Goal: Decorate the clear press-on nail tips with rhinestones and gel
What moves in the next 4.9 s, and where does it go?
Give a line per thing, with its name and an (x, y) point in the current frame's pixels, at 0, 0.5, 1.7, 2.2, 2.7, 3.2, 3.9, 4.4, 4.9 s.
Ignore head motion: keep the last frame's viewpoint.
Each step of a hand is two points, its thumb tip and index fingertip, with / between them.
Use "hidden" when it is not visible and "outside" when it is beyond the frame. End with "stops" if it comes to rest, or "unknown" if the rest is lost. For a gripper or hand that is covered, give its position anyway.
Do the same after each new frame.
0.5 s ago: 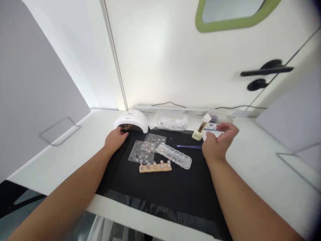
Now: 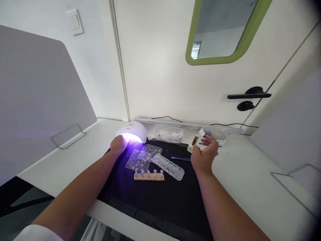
wooden strip holding nail tips: (149, 177) (149, 177) (150, 177) (148, 177) (120, 147) (126, 138) (129, 137) hidden hidden
wooden strip holding nail tips: (119, 147) (106, 161) (156, 198) stops
left hand: (128, 141)/(126, 138) (97, 171)/(92, 172) (137, 182)/(138, 174) (135, 181)/(133, 179) (113, 154)/(110, 153) (123, 141)/(120, 139) (117, 130)/(116, 127) (135, 127)/(134, 122) (138, 126)/(137, 121)
right hand: (195, 146)/(204, 136) (194, 145)/(203, 137) (193, 146)/(208, 134) (194, 144)/(211, 134) (199, 143)/(216, 136) (198, 143)/(215, 136) (200, 144)/(216, 137) stops

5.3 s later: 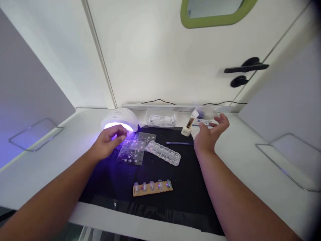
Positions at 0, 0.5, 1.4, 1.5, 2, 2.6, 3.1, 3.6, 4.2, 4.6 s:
wooden strip holding nail tips: (153, 188) (154, 188) (152, 177) stops
left hand: (125, 135)/(127, 134) (134, 198)/(137, 181) (133, 177)/(135, 173) (134, 177)/(135, 173) (135, 178)/(138, 174) (136, 175)/(136, 175) (136, 175)/(137, 176) stops
right hand: (199, 124)/(217, 115) (181, 132)/(179, 131) (178, 133)/(176, 136) (176, 133)/(175, 136) (176, 144)/(173, 143) (180, 145)/(175, 144) stops

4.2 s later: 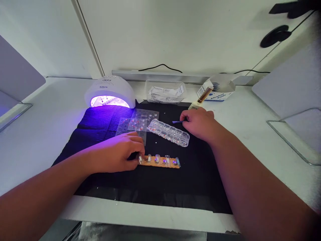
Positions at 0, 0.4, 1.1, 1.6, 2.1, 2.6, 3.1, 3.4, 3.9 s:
left hand: (136, 159)/(142, 162) (137, 158)/(141, 162) (138, 159)/(140, 162) (136, 158)/(142, 162) (137, 158)/(142, 162) (138, 158)/(140, 161) (142, 158)/(136, 162) (142, 158)/(136, 161) (136, 159)/(143, 162)

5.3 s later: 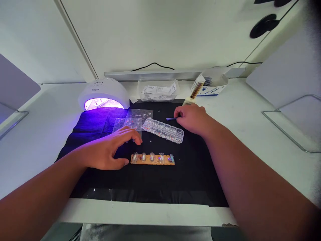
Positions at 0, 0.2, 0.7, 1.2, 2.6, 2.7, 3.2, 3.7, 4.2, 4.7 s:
blue tweezers: (173, 118) (173, 118) (173, 118) (173, 118) (173, 118) (173, 118) (173, 118) (173, 118) (173, 118) (177, 107)
left hand: (127, 159)/(140, 147) (139, 162)/(153, 146) (149, 157)/(164, 148) (152, 157)/(161, 147) (151, 157)/(160, 147) (152, 157)/(160, 148) (153, 156)/(159, 147) (154, 165)/(160, 144) (123, 122)/(123, 116) (130, 130)/(130, 119)
right hand: (179, 118)/(174, 119) (179, 118)/(173, 119) (179, 118)/(173, 119) (178, 118)/(172, 119) (178, 118)/(172, 119) (178, 118)/(173, 119) (179, 118)/(173, 119) (179, 117)/(173, 119) (178, 118)/(174, 120) (179, 109)/(174, 108)

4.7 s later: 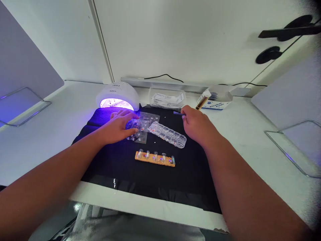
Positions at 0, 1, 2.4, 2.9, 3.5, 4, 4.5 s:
blue tweezers: (183, 114) (200, 110) (181, 114) (181, 114) (180, 115) (179, 116) (175, 118)
left hand: (138, 129)/(138, 119) (139, 123)/(142, 121) (139, 125)/(138, 116) (142, 128)/(141, 113) (143, 131)/(142, 122) (142, 133)/(145, 121) (140, 132)/(145, 120)
right hand: (185, 117)/(180, 115) (196, 99)/(192, 114) (183, 110)/(175, 115) (182, 111)/(173, 116) (177, 114)/(169, 119) (180, 114)/(166, 118) (171, 120)/(165, 122)

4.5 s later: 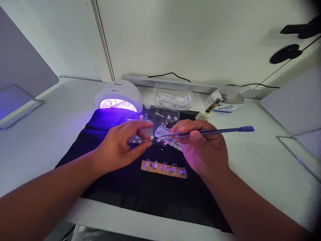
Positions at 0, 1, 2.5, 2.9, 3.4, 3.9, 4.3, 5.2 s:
blue tweezers: (206, 133) (208, 145) (207, 146) (206, 144) (206, 142) (205, 141) (203, 139) (203, 135)
clear nail sticker sheet: (160, 123) (162, 124) (161, 124) (160, 124) (159, 125) (158, 125) (158, 124) (148, 130)
left hand: (149, 141)/(155, 127) (148, 138)/(155, 130) (147, 137)/(151, 134) (147, 138)/(151, 136) (148, 137)/(153, 137) (147, 137)/(151, 134) (148, 138)/(152, 134) (142, 136)/(144, 125)
right hand: (192, 131)/(183, 132) (187, 143)/(178, 139) (182, 145)/(174, 140) (184, 144)/(175, 139) (185, 141)/(177, 140) (185, 140)/(177, 137) (185, 137)/(178, 136) (184, 133)/(180, 133)

